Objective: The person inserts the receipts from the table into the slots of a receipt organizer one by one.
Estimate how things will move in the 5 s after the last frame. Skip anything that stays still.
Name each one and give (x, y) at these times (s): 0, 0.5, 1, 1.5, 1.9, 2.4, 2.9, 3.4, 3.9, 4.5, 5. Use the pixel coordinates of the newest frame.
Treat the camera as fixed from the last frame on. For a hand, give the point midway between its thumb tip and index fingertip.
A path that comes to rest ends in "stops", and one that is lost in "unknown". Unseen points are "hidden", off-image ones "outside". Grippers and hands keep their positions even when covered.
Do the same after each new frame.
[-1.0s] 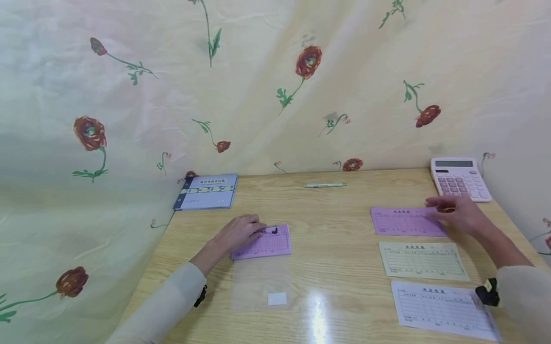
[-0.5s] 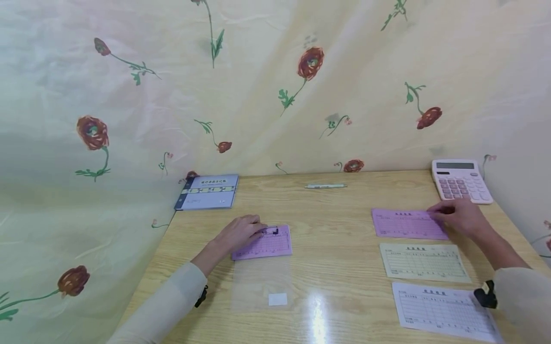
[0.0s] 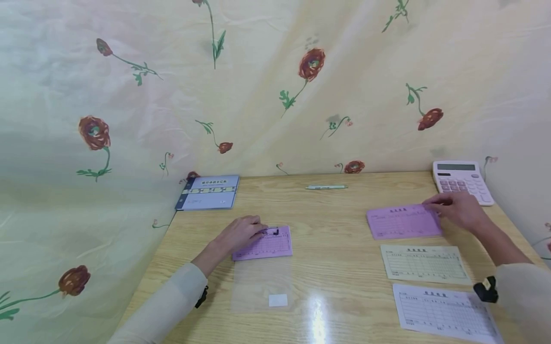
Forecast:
pink receipt: (404, 222) (381, 217) (341, 222) (305, 242) (282, 260) (268, 263) (265, 258) (265, 257) (265, 256) (263, 252) (263, 246)
right hand: (435, 206) (409, 197) (366, 200) (329, 219) (306, 235) (290, 239) (289, 236) stops

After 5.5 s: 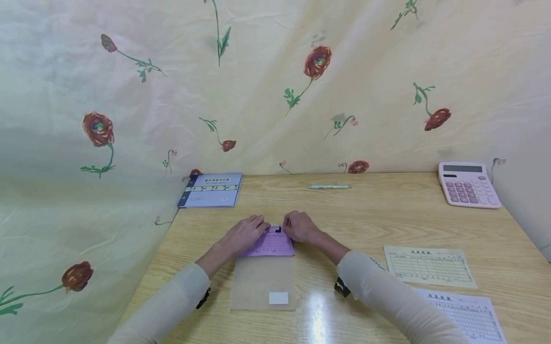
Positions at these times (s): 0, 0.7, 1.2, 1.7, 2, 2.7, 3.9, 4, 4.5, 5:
pale yellow receipt: (429, 267) (429, 267) (429, 267) (429, 267) (429, 267) (429, 267) (429, 267) (429, 267) (429, 267) (447, 274)
right hand: (293, 231) (294, 230) (294, 230) (299, 228) (309, 223) (355, 211) (466, 246) (468, 247) stops

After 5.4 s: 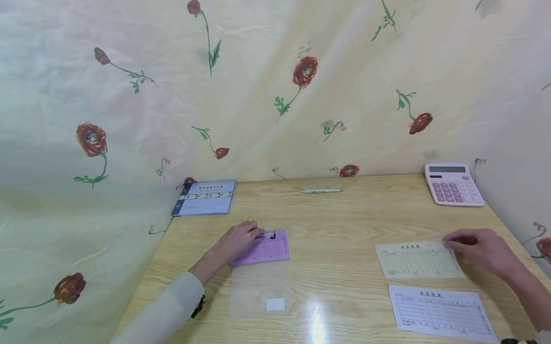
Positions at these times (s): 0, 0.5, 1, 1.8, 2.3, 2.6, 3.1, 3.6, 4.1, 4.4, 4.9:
pale yellow receipt: (418, 260) (400, 244) (351, 237) (283, 262) (266, 268) (261, 263) (261, 262) (261, 256) (259, 251) stops
right hand: (454, 241) (434, 226) (381, 214) (307, 233) (287, 239) (286, 238) (286, 239) (287, 237) stops

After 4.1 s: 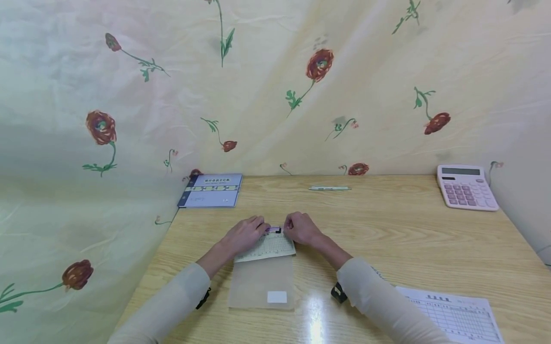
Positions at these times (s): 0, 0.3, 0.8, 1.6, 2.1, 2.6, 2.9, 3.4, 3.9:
right hand: (294, 231) (294, 231) (295, 231) (295, 238) (295, 239) (296, 239) (296, 238) (296, 242) (295, 242)

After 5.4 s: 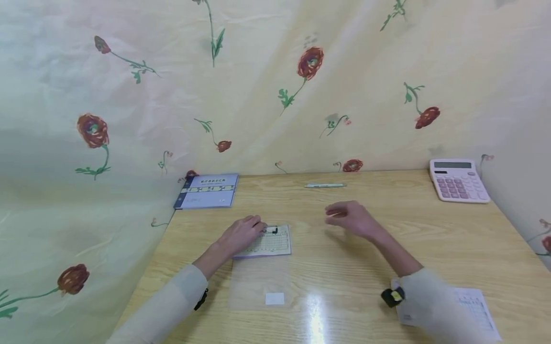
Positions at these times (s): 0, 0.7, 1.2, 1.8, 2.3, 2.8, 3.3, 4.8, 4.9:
white receipt: (465, 312) (465, 312) (465, 312) (465, 312) (443, 306) (441, 290) (397, 245) (277, 256) (273, 258)
right hand: (335, 215) (432, 243) (468, 276) (475, 289) (476, 288) (470, 262) (432, 224) (296, 228) (294, 230)

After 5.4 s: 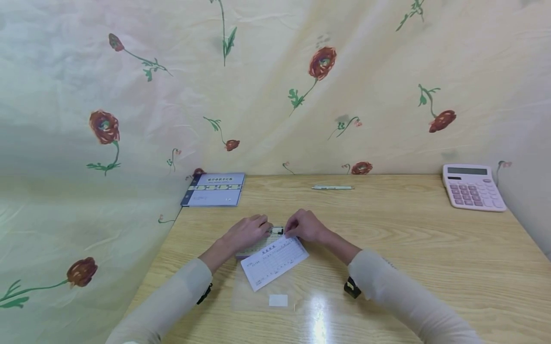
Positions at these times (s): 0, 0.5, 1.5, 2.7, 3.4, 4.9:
white receipt: (274, 262) (273, 261) (267, 247) (267, 243) stops
right hand: (295, 234) (295, 235) (294, 230) (296, 241) (296, 241) (312, 224)

